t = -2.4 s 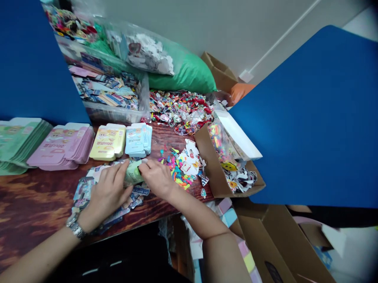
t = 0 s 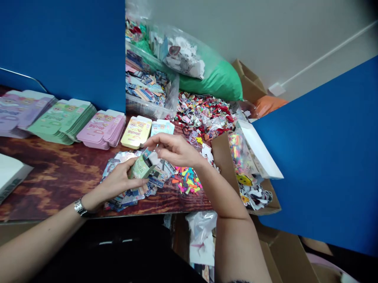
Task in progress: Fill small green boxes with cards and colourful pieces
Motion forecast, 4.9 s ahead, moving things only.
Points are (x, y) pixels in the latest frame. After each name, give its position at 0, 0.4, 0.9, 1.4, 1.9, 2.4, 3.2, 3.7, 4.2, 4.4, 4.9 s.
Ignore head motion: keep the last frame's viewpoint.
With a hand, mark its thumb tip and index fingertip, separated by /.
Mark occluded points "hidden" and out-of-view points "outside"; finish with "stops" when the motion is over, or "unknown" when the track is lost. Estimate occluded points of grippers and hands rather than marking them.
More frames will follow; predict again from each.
small green box: (141, 166) (139, 164) (140, 168) (140, 164) (145, 166) (146, 163) (144, 169) (140, 171) (136, 168) (136, 170) (136, 174)
dark picture card: hidden hidden hidden (143, 159) (147, 161) (150, 159) (150, 165) hidden hidden hidden hidden
purple loop trinket: hidden hidden hidden hidden (194, 137) (186, 131) (176, 139) (140, 154) (142, 163) hidden hidden
left hand: (148, 177)/(145, 160) (147, 173)/(139, 151) (146, 176)/(140, 151) (143, 173)/(138, 150) (146, 174)/(142, 152) (149, 173)/(143, 153) (148, 181)/(146, 157) (149, 180)/(143, 162) (145, 175)/(136, 154) (143, 176)/(136, 154) (141, 179)/(139, 159)
right hand: (159, 150)/(144, 149) (155, 161)/(148, 160) (150, 161)/(145, 154) (183, 146)/(181, 144) (194, 141)/(191, 137) (192, 130)/(189, 122) (181, 139)/(177, 131) (151, 158)/(143, 150) (148, 164)/(143, 162) (145, 166)/(144, 165) (149, 169)/(142, 158)

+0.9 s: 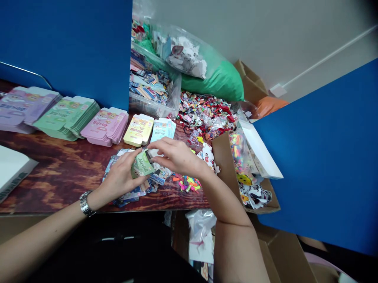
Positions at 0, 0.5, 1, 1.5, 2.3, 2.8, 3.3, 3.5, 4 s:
dark picture card: hidden (145, 156) (149, 159) (151, 156) (152, 162) hidden hidden hidden hidden
purple loop trinket: hidden hidden (195, 136) (188, 129) (179, 136) (144, 150) (145, 159) hidden hidden
left hand: (148, 173)/(143, 148) (145, 169)/(140, 147) (147, 170)/(144, 149) (151, 170)/(145, 150) (151, 177)/(148, 154) (151, 177)/(145, 159) (147, 172)/(139, 151) (145, 172)/(138, 151) (143, 175)/(142, 155)
right hand: (153, 157)/(147, 151) (185, 144)/(183, 143) (195, 140)/(192, 136) (194, 128)/(191, 120) (183, 136)/(180, 128) (154, 154)/(146, 146) (151, 160)/(146, 158) (148, 162)/(146, 162) (152, 165)/(145, 154)

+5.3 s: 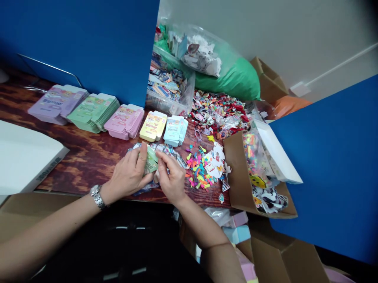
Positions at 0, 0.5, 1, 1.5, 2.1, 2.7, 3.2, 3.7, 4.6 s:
small green box: (151, 160) (148, 161) (105, 162) (58, 170) stops
small green box: hidden hidden hidden (89, 108) (100, 107) (113, 115) (136, 144) (139, 152) (150, 141)
left hand: (152, 168)/(146, 143) (149, 169)/(142, 144) (113, 170)/(95, 142) (94, 134)/(63, 108) (115, 113)/(94, 106) (124, 131)/(96, 98) (139, 154)/(130, 129) (141, 160)/(137, 135) (147, 166)/(130, 127)
right hand: (160, 161)/(154, 152) (159, 162)/(156, 150) (139, 172)/(136, 154) (138, 169)/(133, 155) (138, 175)/(131, 162) (136, 147)/(134, 129) (145, 151)/(143, 141) (148, 148)/(144, 145) (162, 143)/(163, 133)

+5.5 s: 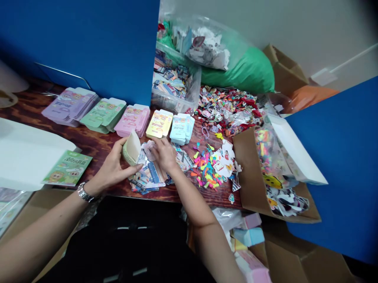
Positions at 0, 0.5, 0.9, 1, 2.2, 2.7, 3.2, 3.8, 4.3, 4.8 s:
small green box: (132, 149) (137, 150) (149, 154) (152, 155) (161, 162) (164, 164) (167, 163) (168, 161) (169, 160) (170, 159)
purple picture card: (150, 151) (155, 139) (151, 153) (153, 154) (162, 160) (165, 162) (168, 162) (170, 160) stops
white picture sticker: hidden hidden hidden hidden (224, 160) (200, 166) hidden hidden hidden hidden
left hand: (141, 163)/(131, 138) (147, 160)/(135, 143) (155, 164)/(145, 144) (157, 165)/(147, 144) (169, 173)/(159, 149) (168, 173)/(162, 151) (170, 172)/(165, 152) (170, 170)/(168, 149) stops
right hand: (152, 147)/(151, 138) (165, 141)/(168, 127) (178, 158)/(175, 150) (202, 157)/(199, 150) (227, 155)/(225, 156) (202, 164)/(201, 161) (207, 159)/(208, 163) (181, 161)/(176, 159) (207, 133)/(206, 135) (208, 127)/(207, 125)

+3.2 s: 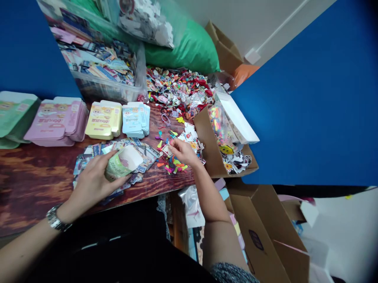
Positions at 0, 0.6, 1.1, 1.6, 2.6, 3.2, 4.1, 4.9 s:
small green box: (122, 164) (121, 160) (124, 156) (124, 154) (104, 159) (94, 165) (84, 175) (70, 177)
pink loop bracelet: (165, 119) (165, 119) (165, 119) (162, 114) (115, 151) hidden hidden hidden
left hand: (129, 172)/(118, 151) (129, 169)/(120, 147) (127, 168)/(120, 144) (130, 167)/(120, 144) (119, 166)/(106, 145) (119, 170)/(100, 142) (113, 174)/(84, 146) (105, 177)/(68, 148)
right hand: (168, 147)/(171, 150) (134, 157)/(129, 156) (167, 120)/(168, 122) (167, 114)/(166, 111) (119, 147)/(110, 147) (115, 164)/(111, 156) (111, 164)/(99, 163) (101, 176)/(92, 149)

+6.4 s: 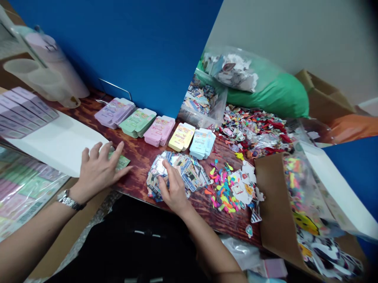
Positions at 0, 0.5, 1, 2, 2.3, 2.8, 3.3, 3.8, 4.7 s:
small green box: (119, 160) (114, 168) (114, 168) (114, 168) (114, 168) (114, 168) (114, 168) (114, 168) hidden
small green box: (137, 120) (144, 122) (152, 124) (168, 161) (169, 162) (162, 164) (160, 157) (166, 166) (178, 171)
blue striped picture card: hidden hidden hidden hidden hidden hidden (174, 175) (181, 162) (182, 167)
right hand: (160, 177)/(164, 159) (161, 181)/(160, 164) (168, 163)/(169, 144) (176, 164)/(170, 156) (171, 173)/(172, 153) (178, 164)/(174, 156) (178, 170)/(176, 164) (189, 165)/(183, 160) (233, 177)/(236, 173)

